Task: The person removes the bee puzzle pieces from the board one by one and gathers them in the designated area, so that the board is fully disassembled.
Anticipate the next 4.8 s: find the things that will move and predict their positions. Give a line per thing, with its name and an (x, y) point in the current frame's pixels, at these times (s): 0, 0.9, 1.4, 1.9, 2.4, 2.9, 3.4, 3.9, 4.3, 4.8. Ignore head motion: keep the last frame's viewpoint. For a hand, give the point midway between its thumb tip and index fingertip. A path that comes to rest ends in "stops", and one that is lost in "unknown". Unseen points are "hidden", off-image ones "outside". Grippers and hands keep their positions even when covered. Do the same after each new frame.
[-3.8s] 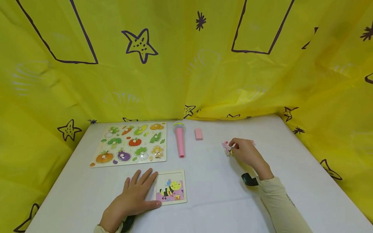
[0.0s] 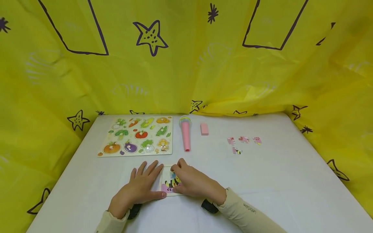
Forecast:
puzzle piece with blue bee wing: (174, 178) (175, 179) (175, 179) (175, 178) (172, 179) (173, 178) (195, 156) (218, 141) (228, 137) (247, 134)
right hand: (175, 182) (176, 184) (176, 185) (175, 185) (173, 179) (174, 175) (197, 153) (221, 137) (232, 133) (251, 129)

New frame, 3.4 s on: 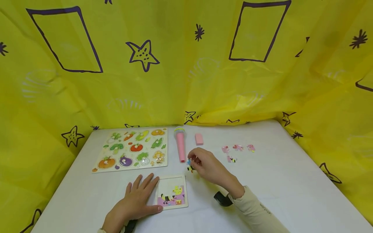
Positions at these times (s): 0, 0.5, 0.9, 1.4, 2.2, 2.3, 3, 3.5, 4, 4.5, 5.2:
puzzle piece with blue bee wing: (190, 166) (211, 149) (221, 145) (239, 140) (243, 151) (241, 153) (241, 157) stops
right hand: (192, 162) (214, 145) (225, 141) (243, 136) (246, 148) (244, 150) (243, 154) (244, 155) (244, 155) (244, 154) (236, 148)

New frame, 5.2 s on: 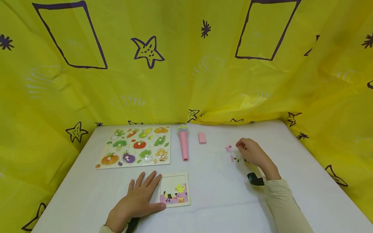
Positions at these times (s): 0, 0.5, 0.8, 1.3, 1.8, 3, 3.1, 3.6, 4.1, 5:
puzzle piece with yellow bee face: (181, 188) (181, 188) (181, 188) (181, 188) (180, 188) (178, 188) (178, 186) (197, 163) (224, 145) (257, 144)
right hand: (240, 148) (201, 165) (187, 184) (180, 191) (183, 193) (180, 189) (181, 186) (200, 162) (227, 144) (261, 140)

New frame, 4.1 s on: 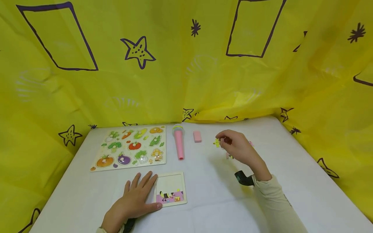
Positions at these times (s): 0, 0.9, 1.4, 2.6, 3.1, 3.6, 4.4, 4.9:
puzzle piece with yellow bee face: (218, 142) (250, 140) (252, 148) (252, 154) stops
right hand: (221, 141) (254, 136) (256, 145) (259, 154) (260, 153) (255, 147) (183, 175) (168, 194)

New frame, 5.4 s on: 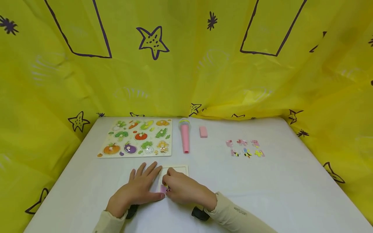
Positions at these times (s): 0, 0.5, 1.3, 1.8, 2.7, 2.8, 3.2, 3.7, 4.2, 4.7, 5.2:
pink corner puzzle piece: (164, 190) (164, 189) (163, 189) (170, 184) (204, 171) (208, 170) (223, 168) (237, 165) stops
right hand: (169, 191) (165, 193) (166, 188) (172, 180) (208, 168) (212, 167) (226, 163) (239, 161) stops

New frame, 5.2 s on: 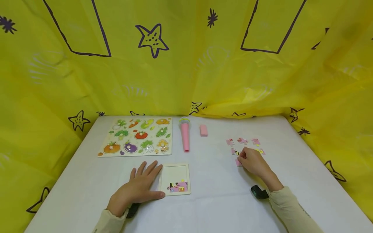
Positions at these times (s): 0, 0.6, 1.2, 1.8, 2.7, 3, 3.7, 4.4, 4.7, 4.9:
pink puzzle piece with bee legs: (173, 188) (173, 188) (173, 188) (173, 188) (172, 187) (172, 187) (172, 187) (189, 175) (201, 171) (210, 169)
right hand: (242, 159) (223, 158) (189, 176) (180, 185) (178, 190) (177, 189) (176, 186) (194, 174) (206, 170) (215, 169)

